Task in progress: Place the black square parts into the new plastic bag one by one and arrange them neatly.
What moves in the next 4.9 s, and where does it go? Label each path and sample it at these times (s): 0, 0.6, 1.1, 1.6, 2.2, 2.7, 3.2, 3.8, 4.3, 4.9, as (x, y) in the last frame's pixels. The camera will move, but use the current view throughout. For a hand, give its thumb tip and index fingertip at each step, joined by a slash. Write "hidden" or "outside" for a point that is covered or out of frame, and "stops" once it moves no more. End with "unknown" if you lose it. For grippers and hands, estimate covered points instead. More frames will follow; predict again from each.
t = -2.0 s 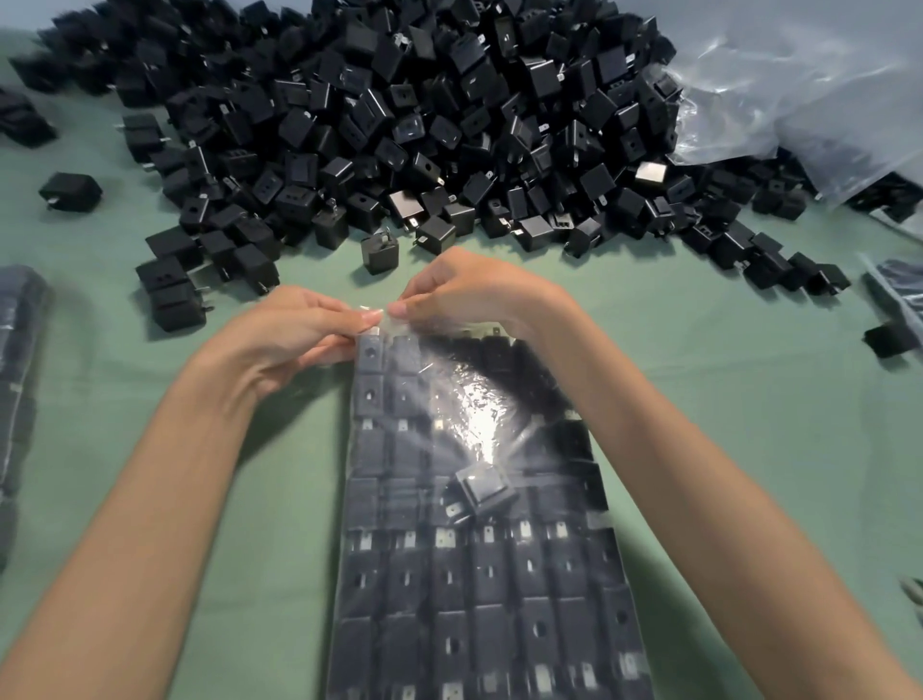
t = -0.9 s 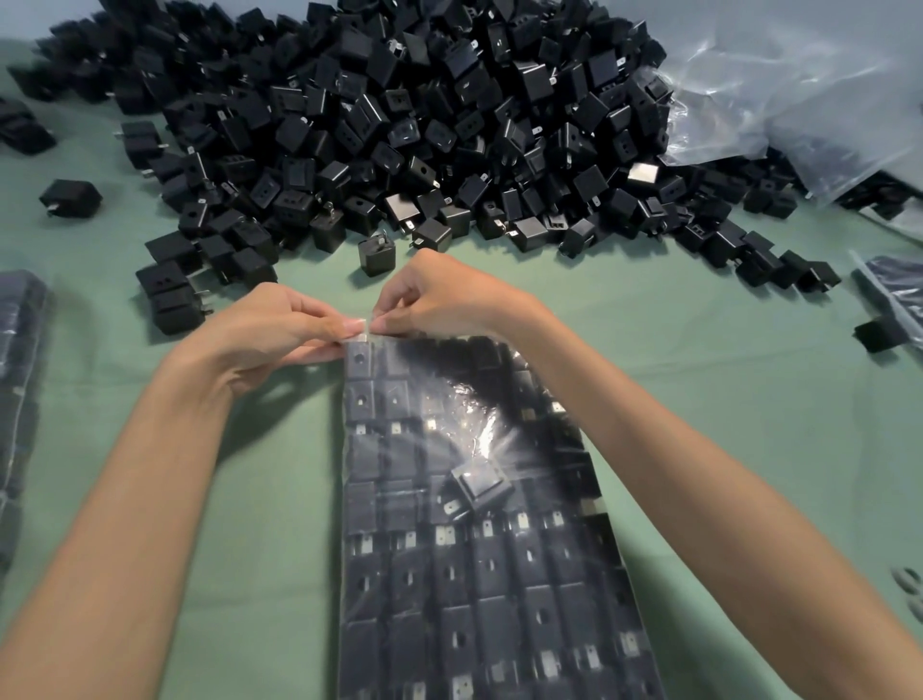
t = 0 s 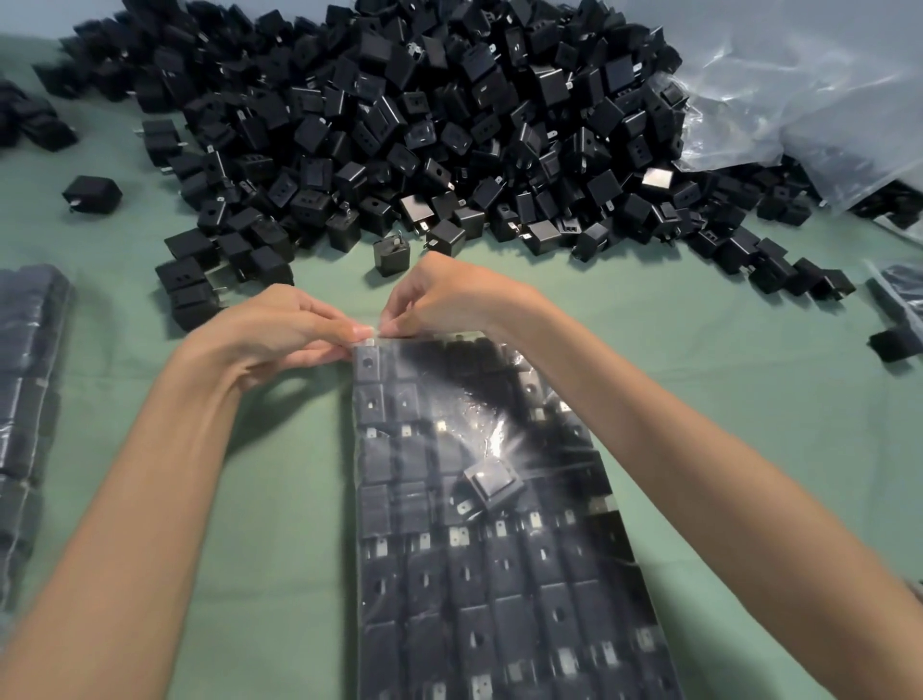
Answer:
left hand: (370, 336)/(368, 336) (370, 337)/(365, 343) (413, 337)/(404, 332) (399, 334)/(402, 329) (428, 333)/(417, 334) (420, 333)/(415, 329) (397, 330)/(390, 340) (345, 347)/(343, 341) (350, 345)/(352, 336) (345, 350)/(353, 330)
right hand: (377, 326)/(380, 330) (411, 329)/(419, 336) (415, 330)/(408, 331) (409, 326)/(423, 336) (422, 325)/(424, 332) (512, 310)/(520, 321) (505, 301)/(527, 323) (520, 314)/(524, 321) (507, 312)/(520, 323) (509, 317)/(515, 326)

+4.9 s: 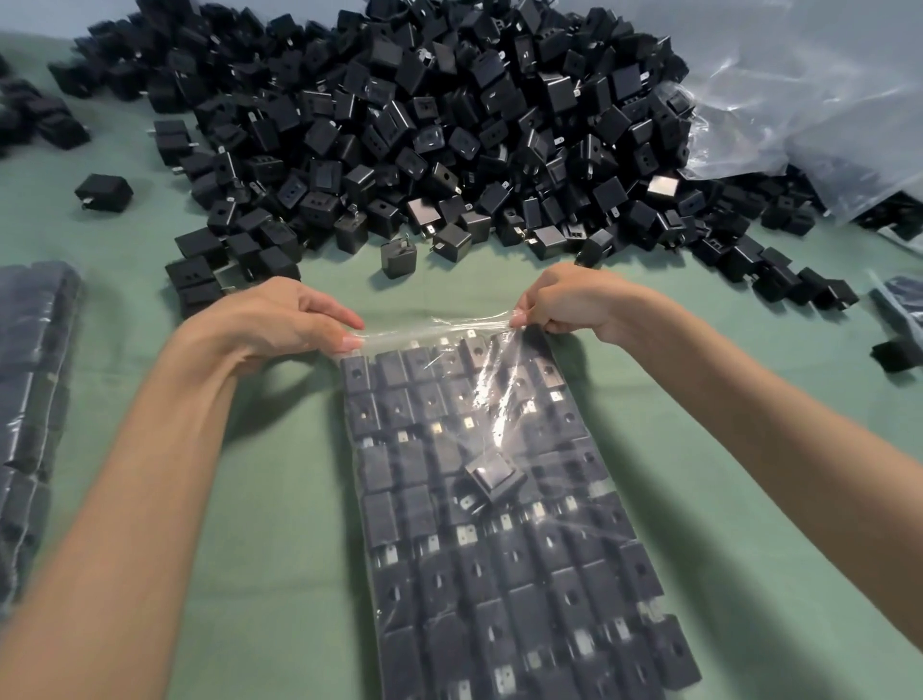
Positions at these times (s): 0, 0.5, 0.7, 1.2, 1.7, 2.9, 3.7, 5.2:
left hand: (351, 350)/(359, 331) (383, 338)/(383, 329) (379, 343)/(381, 330) (393, 338)/(393, 333) (395, 344)/(394, 327) (410, 342)/(403, 319) (412, 342)/(405, 315) (390, 337)/(381, 349)
right hand: (513, 321)/(520, 330) (489, 324)/(502, 331) (487, 320)/(496, 324) (473, 324)/(482, 327) (470, 327)/(471, 329) (436, 322)/(435, 327) (430, 328)/(430, 337) (454, 327)/(451, 331)

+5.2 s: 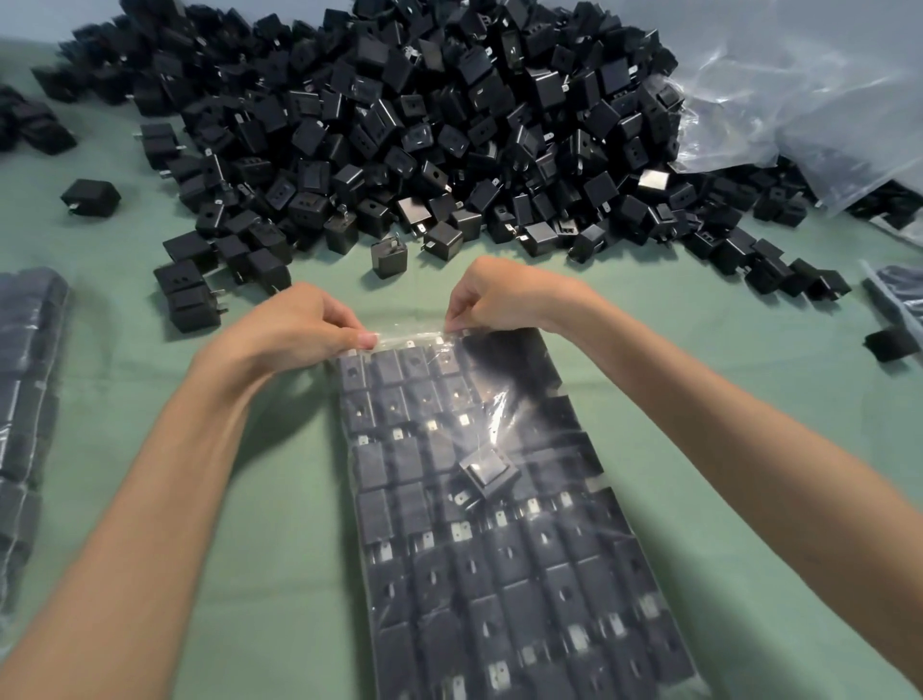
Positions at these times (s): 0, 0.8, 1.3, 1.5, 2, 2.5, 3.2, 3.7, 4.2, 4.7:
clear zip bag filled with black chargers: (485, 497) (491, 493) (488, 493) (488, 493) (484, 493) (483, 493) (484, 492) (482, 489) (462, 422) (461, 413)
left hand: (381, 337)/(373, 350) (362, 334)/(351, 350) (373, 327)/(361, 347) (369, 332)/(359, 343) (383, 320)/(373, 337) (429, 323)/(417, 334) (426, 323)/(423, 328) (429, 311)/(422, 314) (374, 351)/(346, 313) (304, 356)/(279, 318)
right hand: (445, 326)/(444, 330) (491, 324)/(486, 325) (517, 327)/(520, 329) (527, 324)/(532, 326) (530, 323)/(530, 328) (442, 328)/(449, 331) (426, 329)/(432, 338) (436, 323)/(448, 334) (551, 289)/(557, 306) (596, 332)/(603, 375)

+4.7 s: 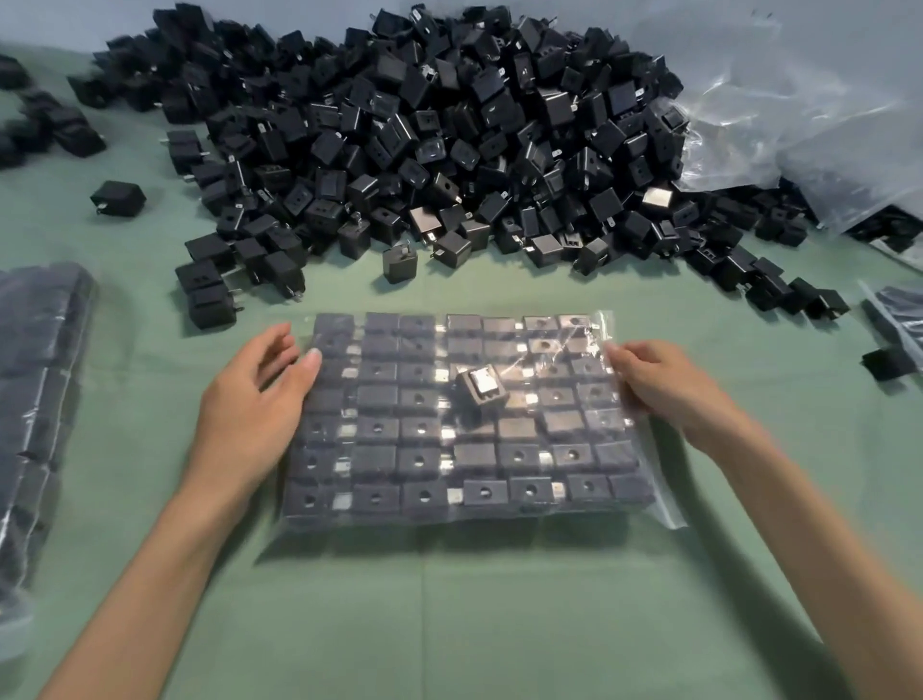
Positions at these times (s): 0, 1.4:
clear zip bag filled with black chargers: (464, 416) (438, 415)
right hand: (597, 342)/(604, 384) (574, 310)/(574, 344)

